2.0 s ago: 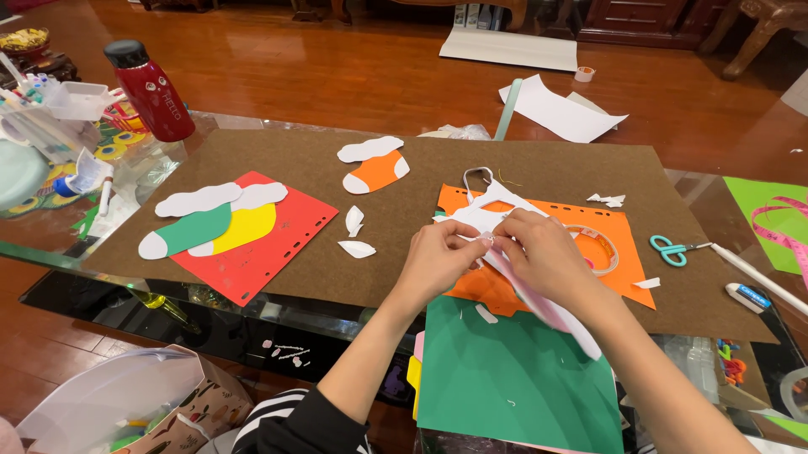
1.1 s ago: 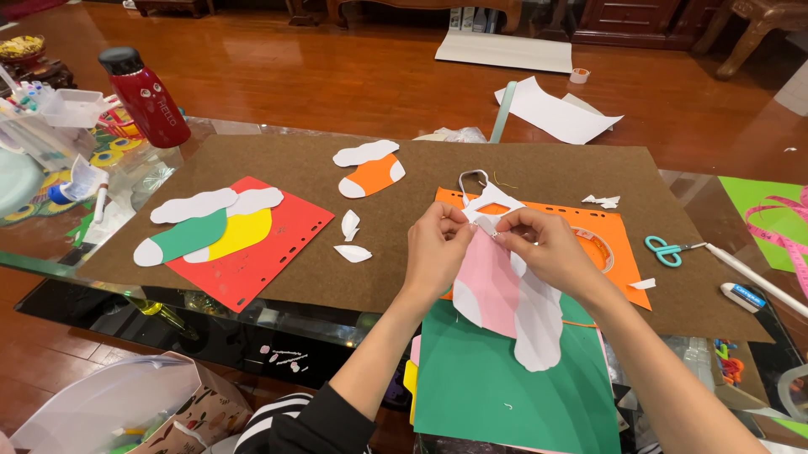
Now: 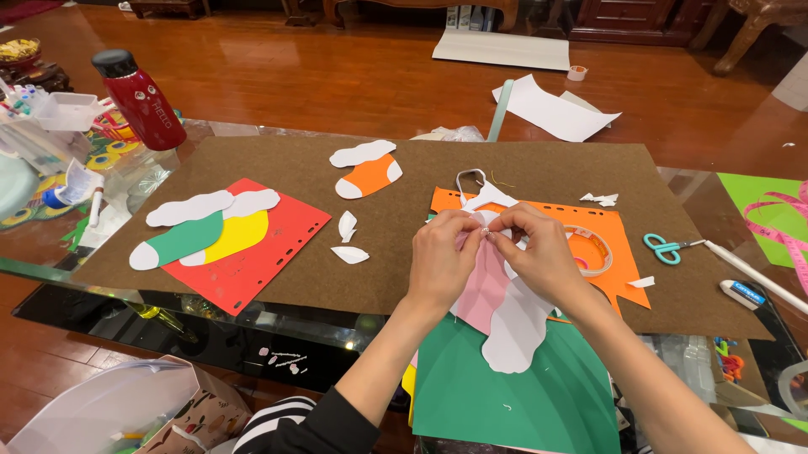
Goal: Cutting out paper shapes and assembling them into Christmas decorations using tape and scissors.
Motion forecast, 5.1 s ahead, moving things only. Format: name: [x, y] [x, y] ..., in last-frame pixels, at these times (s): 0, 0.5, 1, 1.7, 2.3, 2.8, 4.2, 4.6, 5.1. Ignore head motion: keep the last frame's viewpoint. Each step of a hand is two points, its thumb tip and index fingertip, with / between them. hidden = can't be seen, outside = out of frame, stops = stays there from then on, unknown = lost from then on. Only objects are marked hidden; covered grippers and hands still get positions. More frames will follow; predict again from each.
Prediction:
pink paper stocking: [492, 290] [485, 291] [492, 292] [486, 295] [486, 298] [487, 300] [462, 259] [468, 270] [484, 278]
left hand: [481, 230]/[480, 228] [481, 235]/[486, 217] [490, 225]/[498, 211] [487, 237]/[493, 248] [484, 239]/[482, 259] [482, 237]/[478, 260] [452, 226]/[454, 218] [461, 239]/[464, 228] [462, 251]/[465, 243]
right hand: [493, 239]/[490, 232] [506, 225]/[502, 229] [527, 236]/[522, 249] [506, 233]/[501, 245] [506, 232]/[500, 244] [508, 232]/[501, 244] [517, 257]/[520, 212] [508, 252]/[507, 269] [519, 234]/[519, 259]

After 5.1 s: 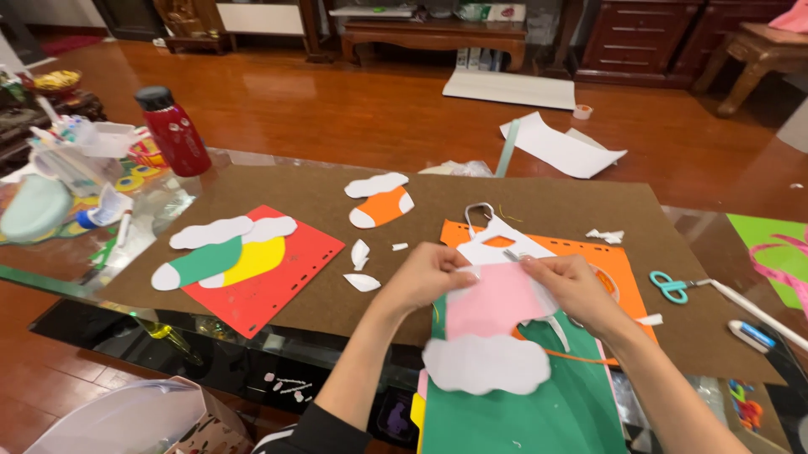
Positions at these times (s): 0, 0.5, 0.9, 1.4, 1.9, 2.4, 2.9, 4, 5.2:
pink paper stocking: [492, 309] [326, 194] [286, 218] stops
white leaf-shaped paper piece: [360, 252] [360, 252] [362, 248] [480, 285] [501, 283] [504, 289] [505, 290] [497, 281] [475, 307]
left hand: [471, 282]/[474, 274] [334, 215]/[345, 216] [371, 255]/[355, 247] [470, 300]/[463, 304] [492, 275]/[488, 275] [493, 287]/[502, 291] [494, 288]/[502, 292] [482, 281]/[484, 287] [468, 299]/[462, 315]
right hand: [527, 267]/[527, 292] [549, 243]/[531, 264] [528, 267]/[519, 280] [502, 284]/[497, 270] [516, 288]/[509, 295] [514, 288]/[505, 296] [515, 291]/[504, 299] [530, 275]/[515, 278] [483, 301]/[487, 311]

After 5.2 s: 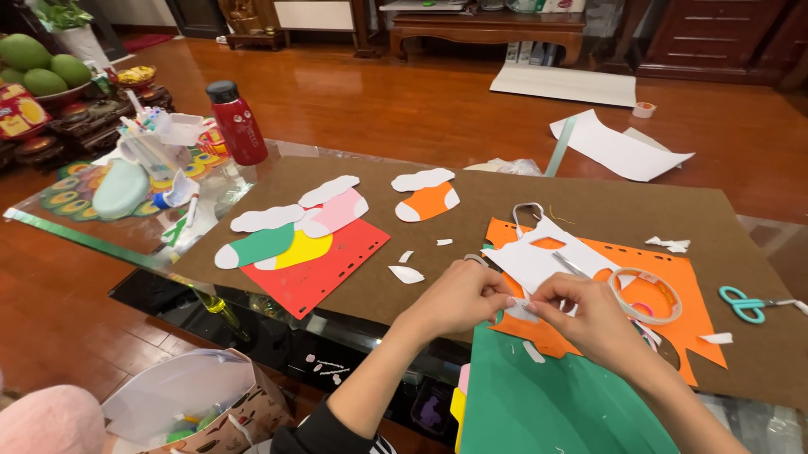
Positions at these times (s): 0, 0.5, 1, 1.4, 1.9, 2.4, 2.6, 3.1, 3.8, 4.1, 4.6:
green paper stocking: [263, 243] [263, 243] [261, 237] [434, 292] [511, 337] [533, 387] [549, 384] [537, 390] [529, 381] [532, 386] [531, 388]
white leaf-shaped paper piece: [521, 309] [552, 285] [548, 283] [508, 301] [524, 305] [520, 340] [538, 336] [539, 342] [541, 336] [535, 341] [535, 340]
left hand: [515, 300]/[508, 315] [292, 224]/[261, 209] [253, 230]/[224, 233] [416, 281]/[389, 260] [496, 346]/[464, 308] [494, 342]/[523, 315] [505, 349]/[535, 327] [503, 356]/[538, 344] [493, 347]/[525, 336] [494, 350]/[529, 338] [495, 352]/[526, 346]
right hand: [530, 304]/[533, 314] [569, 290]/[570, 302] [566, 286]/[563, 296] [521, 308]/[510, 312] [539, 311]/[539, 323] [535, 343]/[536, 350] [552, 335]/[553, 341] [551, 340]/[552, 345] [554, 336]/[552, 339] [547, 340]/[547, 344] [545, 339]/[544, 340]

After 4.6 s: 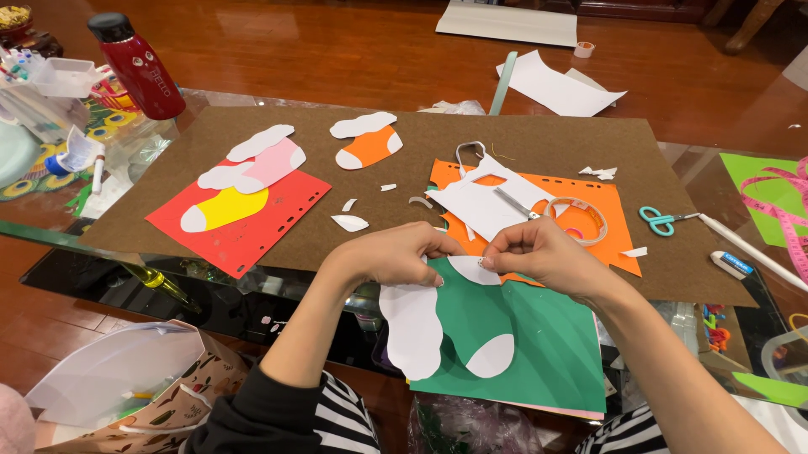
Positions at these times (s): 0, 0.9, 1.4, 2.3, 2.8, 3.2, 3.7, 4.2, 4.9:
green paper stocking: [468, 313] [471, 313] [466, 306] [398, 259] [278, 169] stops
white leaf-shaped paper piece: [475, 270] [478, 270] [477, 264] [406, 220] [343, 182] [295, 153] stops
white leaf-shaped paper piece: [350, 222] [350, 222] [350, 222] [350, 222] [350, 222] [357, 216] [501, 220] [512, 218] [494, 221]
left hand: [437, 286]/[467, 277] [458, 262]/[451, 281] [454, 255]/[447, 274] [378, 213]/[388, 222] [318, 153]/[317, 135] [354, 222]/[338, 213] [494, 230]/[490, 222] [496, 224]/[505, 229] [483, 217]/[490, 228]
right hand: [484, 268]/[483, 270] [484, 266]/[483, 271] [491, 264]/[485, 247] [503, 235]/[495, 259] [502, 242]/[502, 264] [488, 248]/[493, 268] [511, 217]/[506, 235] [519, 210]/[514, 232] [510, 228]/[500, 225]

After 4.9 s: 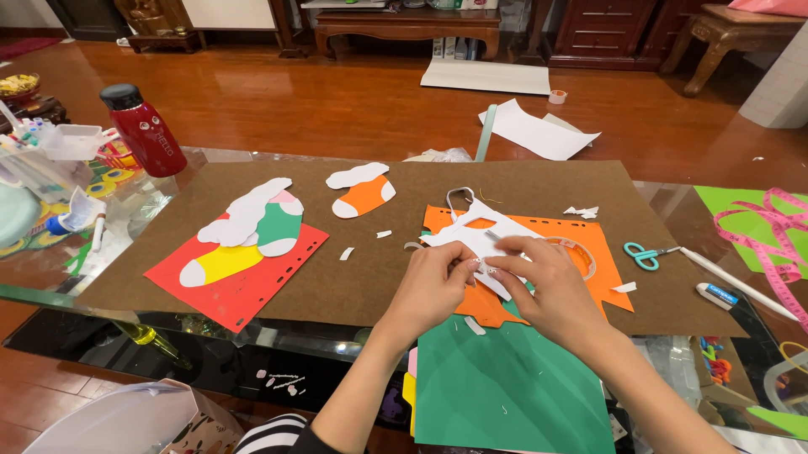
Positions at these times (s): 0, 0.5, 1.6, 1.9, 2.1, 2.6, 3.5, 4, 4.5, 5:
white leaf-shaped paper piece: [482, 267] [496, 273] [482, 283] [479, 286] [478, 285] [479, 288] [484, 283] [509, 245] [489, 259] [488, 259]
left hand: [472, 262]/[480, 273] [493, 278]/[486, 280] [474, 281]/[474, 292] [472, 284]/[471, 297] [472, 283]/[471, 296] [471, 283]/[472, 296] [465, 282]/[467, 293] [450, 260]/[457, 267] [481, 265]/[470, 260] [394, 235]/[384, 222]
right hand: [498, 271]/[489, 269] [498, 273]/[493, 283] [497, 282]/[494, 294] [493, 287]/[494, 298] [495, 283]/[493, 296] [496, 284]/[493, 298] [499, 281]/[500, 290] [528, 271]/[513, 244] [506, 266]/[505, 275] [513, 268]/[514, 280]

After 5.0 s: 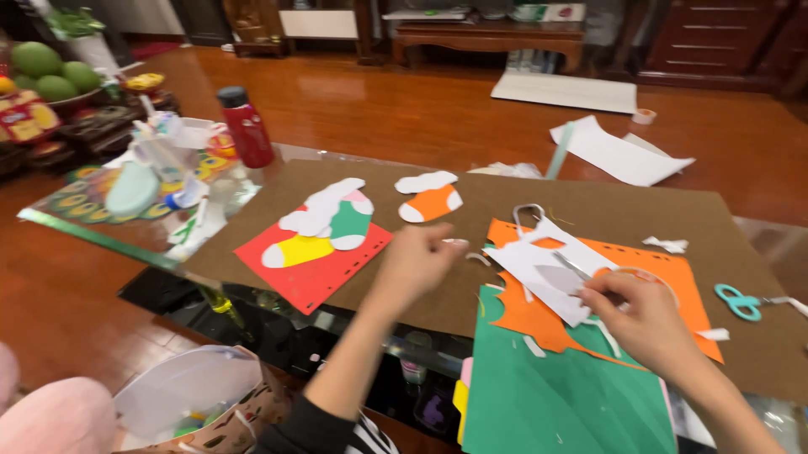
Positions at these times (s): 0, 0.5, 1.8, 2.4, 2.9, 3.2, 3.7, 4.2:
yellow paper stocking: [303, 248] [307, 248] [573, 301] [547, 323] [551, 330] stops
white leaf-shaped paper piece: [559, 279] [557, 276] [611, 219] [555, 276] [536, 293] stops
left hand: [462, 243]/[452, 229] [308, 261]/[279, 252] [484, 299]/[428, 263] [521, 303]/[523, 297] [534, 322]/[542, 310] [537, 325]/[544, 310] [532, 318]/[540, 308] [526, 286]/[529, 302]
right hand: [584, 292]/[583, 306] [577, 296]/[577, 300] [578, 290]/[602, 247] [575, 285]/[574, 294] [557, 301]/[557, 319] [561, 298]/[560, 313] [559, 297]/[556, 311] [561, 291]/[565, 307]

